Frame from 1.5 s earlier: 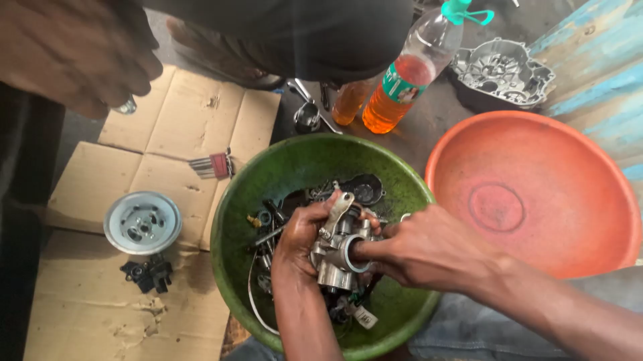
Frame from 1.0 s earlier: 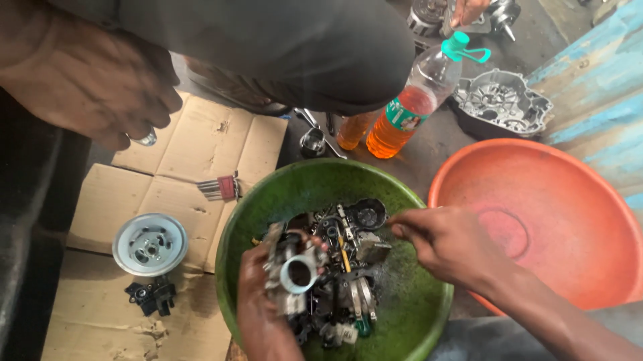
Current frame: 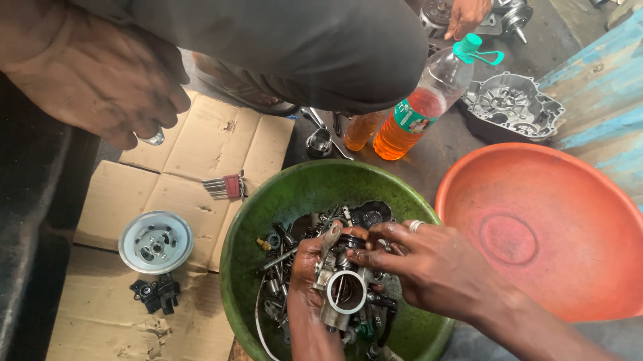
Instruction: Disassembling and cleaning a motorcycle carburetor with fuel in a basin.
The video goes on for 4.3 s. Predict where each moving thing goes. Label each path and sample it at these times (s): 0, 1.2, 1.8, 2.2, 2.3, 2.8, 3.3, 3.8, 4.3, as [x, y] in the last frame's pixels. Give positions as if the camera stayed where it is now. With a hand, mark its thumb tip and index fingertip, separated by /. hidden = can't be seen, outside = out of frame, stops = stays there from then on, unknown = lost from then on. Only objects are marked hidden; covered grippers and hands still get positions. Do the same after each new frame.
silver metal carburetor: [344, 283] [282, 272] [247, 265] [264, 262] [267, 262] [290, 259] [322, 250] [370, 269] [378, 271]
small unlabeled plastic fuel bottle with green cap: [361, 131] [361, 131] [361, 131] [361, 131] [361, 131] [401, 145] [449, 162] [498, 193] [513, 170]
left hand: [334, 222]/[361, 235] [256, 229]/[292, 239] [237, 258]/[251, 252] unknown
right hand: [402, 268]/[356, 257] [424, 197]/[421, 196] [465, 119]/[436, 133] [414, 156]/[395, 153] [402, 146]/[386, 151] [386, 105]/[367, 99] [434, 170]/[425, 149] [448, 221]/[479, 167] [452, 202]/[481, 159]

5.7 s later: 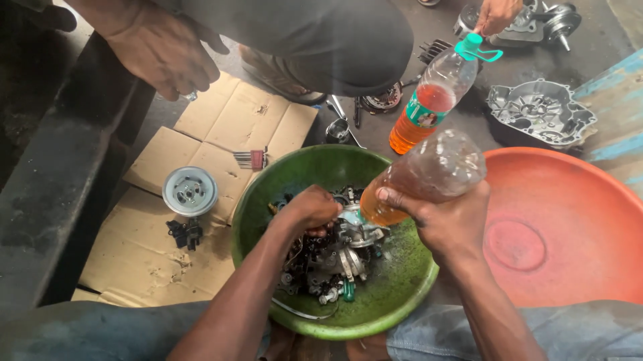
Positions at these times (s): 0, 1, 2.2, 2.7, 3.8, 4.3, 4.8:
silver metal carburetor: [358, 230] [359, 225] [361, 226] [355, 227] [347, 198] [329, 193] [334, 191]
small unlabeled plastic fuel bottle with green cap: [422, 178] [398, 166] [412, 160] [417, 167] [439, 156] [411, 151] [428, 137]
left hand: [339, 210]/[329, 221] [335, 207]/[337, 212] [332, 234]/[332, 220] [336, 229]/[327, 228] [329, 190]/[326, 196] [316, 176]/[313, 191] [317, 178]/[319, 180]
right hand: [381, 195]/[403, 173] [361, 183]/[390, 159] [370, 172]/[392, 153] [381, 178]/[397, 160] [397, 161]/[429, 141] [369, 164]/[393, 144] [386, 151]/[411, 132]

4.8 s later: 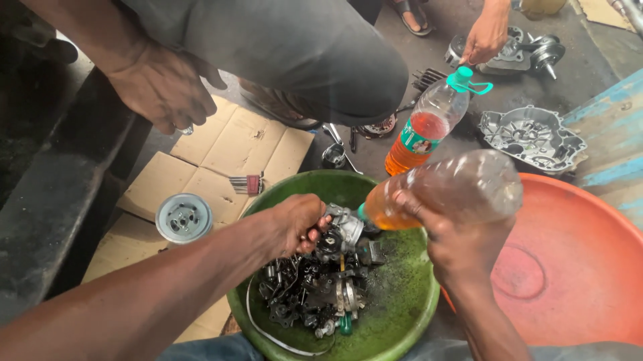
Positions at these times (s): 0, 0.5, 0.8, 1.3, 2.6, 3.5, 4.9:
silver metal carburetor: [340, 231] [340, 226] [340, 225] [342, 203] [360, 213] [364, 237] [355, 241]
small unlabeled plastic fuel bottle with green cap: [442, 191] [428, 201] [423, 206] [445, 194] [461, 203] [490, 202] [477, 207]
left hand: [321, 217]/[324, 220] [323, 209]/[326, 208] [324, 209]/[328, 208] [337, 201]/[345, 203] [342, 209]/[340, 222] [346, 227]/[330, 244] [318, 237]/[328, 229]
right hand: [397, 201]/[423, 182] [390, 217]/[405, 198] [387, 210]/[422, 185] [401, 207]/[430, 183] [423, 206]/[464, 178] [448, 207]/[478, 188] [434, 217]/[463, 191]

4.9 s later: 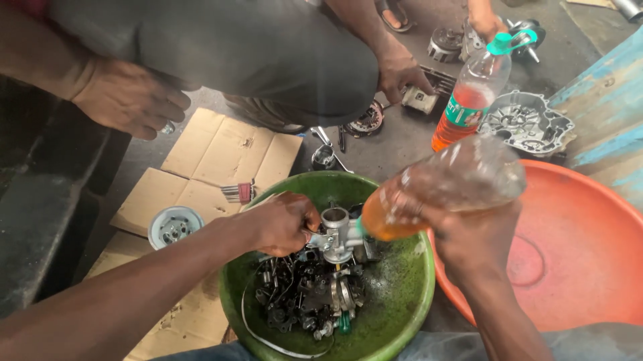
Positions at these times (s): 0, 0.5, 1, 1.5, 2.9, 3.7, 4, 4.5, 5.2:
silver metal carburetor: [337, 236] [337, 226] [342, 253] [338, 255] [343, 257] [334, 241] [332, 240] [317, 239] [328, 233]
small unlabeled plastic fuel bottle with green cap: [442, 188] [454, 185] [432, 197] [427, 192] [415, 192] [435, 192] [428, 189] [467, 179] [453, 191]
left hand: [299, 236]/[309, 227] [302, 233]/[302, 238] [301, 255]/[308, 249] [304, 267]/[315, 247] [312, 239]/[318, 239] [297, 233]/[312, 224] [301, 230]/[315, 221] [298, 188]/[293, 208] [281, 218]/[288, 226]
right hand: [401, 202]/[428, 173] [411, 195]/[438, 174] [392, 205]/[422, 173] [385, 205]/[414, 173] [384, 209]/[398, 178] [389, 203]/[417, 173] [389, 201]/[415, 174] [469, 164]/[457, 158] [400, 204]/[434, 182]

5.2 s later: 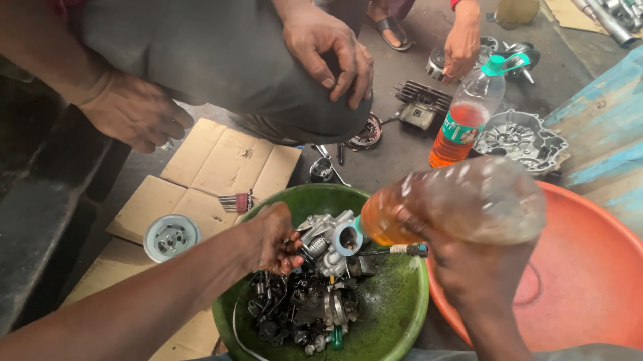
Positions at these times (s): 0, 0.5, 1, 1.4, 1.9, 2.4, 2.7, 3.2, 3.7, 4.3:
silver metal carburetor: [329, 243] [333, 236] [331, 240] [335, 240] [335, 235] [325, 220] [340, 197] [316, 215] [307, 242] [317, 250]
small unlabeled plastic fuel bottle with green cap: [452, 206] [451, 209] [443, 203] [436, 200] [441, 191] [460, 194] [472, 190] [488, 191] [449, 216] [426, 229]
left hand: [283, 226]/[289, 235] [287, 237]/[296, 239] [283, 249]/[292, 251] [293, 255]/[299, 255] [292, 255]/[301, 256] [285, 234]/[297, 236] [296, 204]/[301, 203] [278, 199]/[290, 209] [280, 221]/[299, 230] [309, 215]/[310, 232]
right hand: [400, 216]/[434, 196] [402, 214]/[449, 192] [401, 214]/[440, 181] [395, 207]/[427, 185] [402, 197]/[436, 175] [442, 184]/[463, 164] [494, 173]/[466, 175] [477, 188]/[470, 170] [411, 238]/[408, 218] [376, 235]/[411, 205]

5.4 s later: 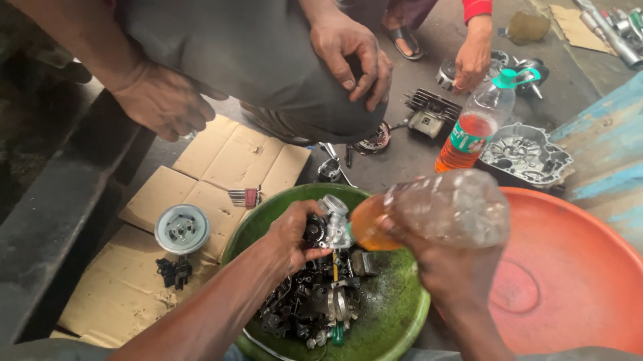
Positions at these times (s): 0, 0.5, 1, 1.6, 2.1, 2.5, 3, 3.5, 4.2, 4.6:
silver metal carburetor: [330, 226] [332, 227] [336, 229] [332, 244] [329, 244] [329, 233] [328, 184] [315, 222] [330, 243] [330, 240]
small unlabeled plastic fuel bottle with green cap: [430, 212] [431, 212] [469, 211] [442, 227] [424, 238] [437, 228] [438, 228] [466, 216] [425, 237] [463, 227]
left hand: [321, 212]/[325, 217] [322, 211]/[326, 217] [317, 211]/[330, 236] [325, 252]/[358, 263] [322, 251]/[342, 272] [316, 241]/[334, 253] [320, 201]/[322, 195] [298, 205]/[328, 217] [314, 229]/[341, 243] [304, 234]/[344, 235]
right hand: [382, 221]/[401, 199] [379, 221]/[398, 205] [415, 220]/[440, 202] [390, 241]/[411, 215] [375, 241]/[391, 221] [394, 239]/[399, 223] [447, 215]/[441, 211] [447, 211]/[466, 195] [387, 240]/[393, 216] [423, 232]/[433, 220]

